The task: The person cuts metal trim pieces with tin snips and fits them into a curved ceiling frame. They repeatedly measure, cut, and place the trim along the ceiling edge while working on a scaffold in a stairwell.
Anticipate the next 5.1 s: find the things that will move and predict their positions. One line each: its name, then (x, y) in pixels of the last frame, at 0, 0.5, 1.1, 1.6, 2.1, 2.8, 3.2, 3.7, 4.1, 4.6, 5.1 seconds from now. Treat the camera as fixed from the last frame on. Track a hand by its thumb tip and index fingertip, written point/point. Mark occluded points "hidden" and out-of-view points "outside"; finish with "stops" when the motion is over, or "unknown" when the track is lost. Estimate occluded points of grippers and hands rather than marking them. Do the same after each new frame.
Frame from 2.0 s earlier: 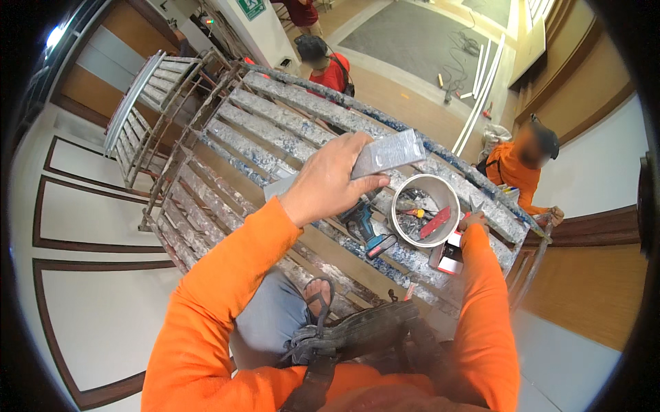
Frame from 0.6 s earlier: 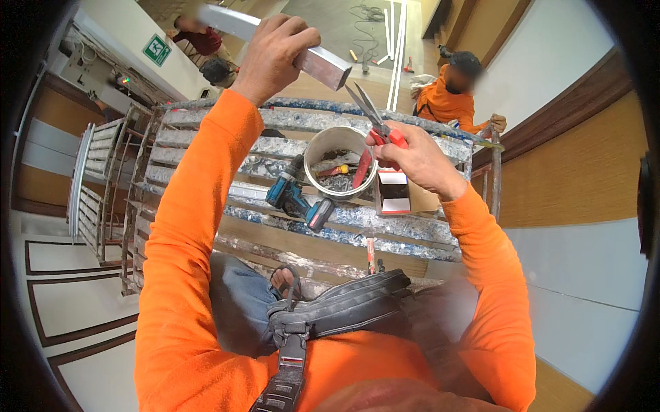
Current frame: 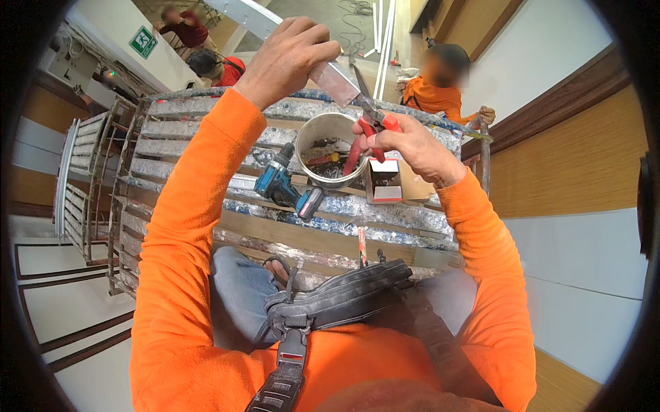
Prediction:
silver metal channel piece: (268, 27) (287, 38) outside (297, 7) (292, 5) (283, 1) (292, 0) outside (288, 2) outside outside
red-handled tin snips: (371, 114) (366, 113) (351, 65) (345, 92) (340, 90) (348, 93) (351, 89) (351, 90) (350, 98) (355, 92) (355, 88)
left hand: (313, 57)/(323, 54) (260, 5)/outside outside outside outside outside outside outside outside outside outside
right hand: (369, 140)/(358, 134) (359, 141)/(351, 137) (340, 102)/(325, 91) (337, 122)/(323, 111) (327, 116)/(320, 118) (338, 125)/(324, 115) (342, 126)/(325, 110) (341, 126)/(324, 109) (334, 125)/(327, 129) (339, 114)/(337, 123) (345, 119)/(333, 104)

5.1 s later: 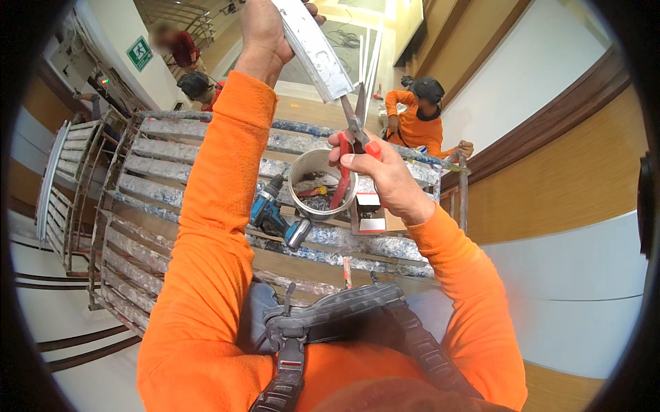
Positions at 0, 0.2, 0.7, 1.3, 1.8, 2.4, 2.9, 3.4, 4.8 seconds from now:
silver metal channel piece: (306, 34) (313, 40) (319, 42) (314, 42) (314, 45) (310, 44) (310, 50) (311, 51) (283, 26)
red-handled tin snips: (356, 131) (361, 125) (364, 133) (359, 133) (354, 133) (352, 133) (352, 141) (350, 143) (380, 88)
right hand: (347, 159)/(334, 144) (350, 154)/(336, 140) (348, 155)/(338, 155) (344, 151)/(338, 158) (342, 159)/(339, 140) (343, 163)/(328, 150) (337, 161)/(329, 169) (336, 161)/(332, 173) (385, 100)/(396, 77)

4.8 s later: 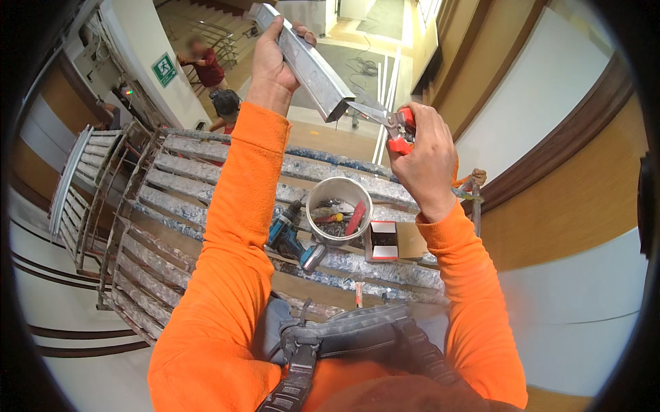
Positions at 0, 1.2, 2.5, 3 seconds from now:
silver metal channel piece: (304, 60) (309, 61) (330, 70) (332, 73)
left hand: (276, 18)/(291, 24) (286, 37)/(287, 40) (351, 72)/(344, 66) (353, 73)/(348, 69)
right hand: (397, 133)/(406, 111) (375, 135)/(384, 142) (388, 134)/(390, 143) (391, 135)/(398, 147)

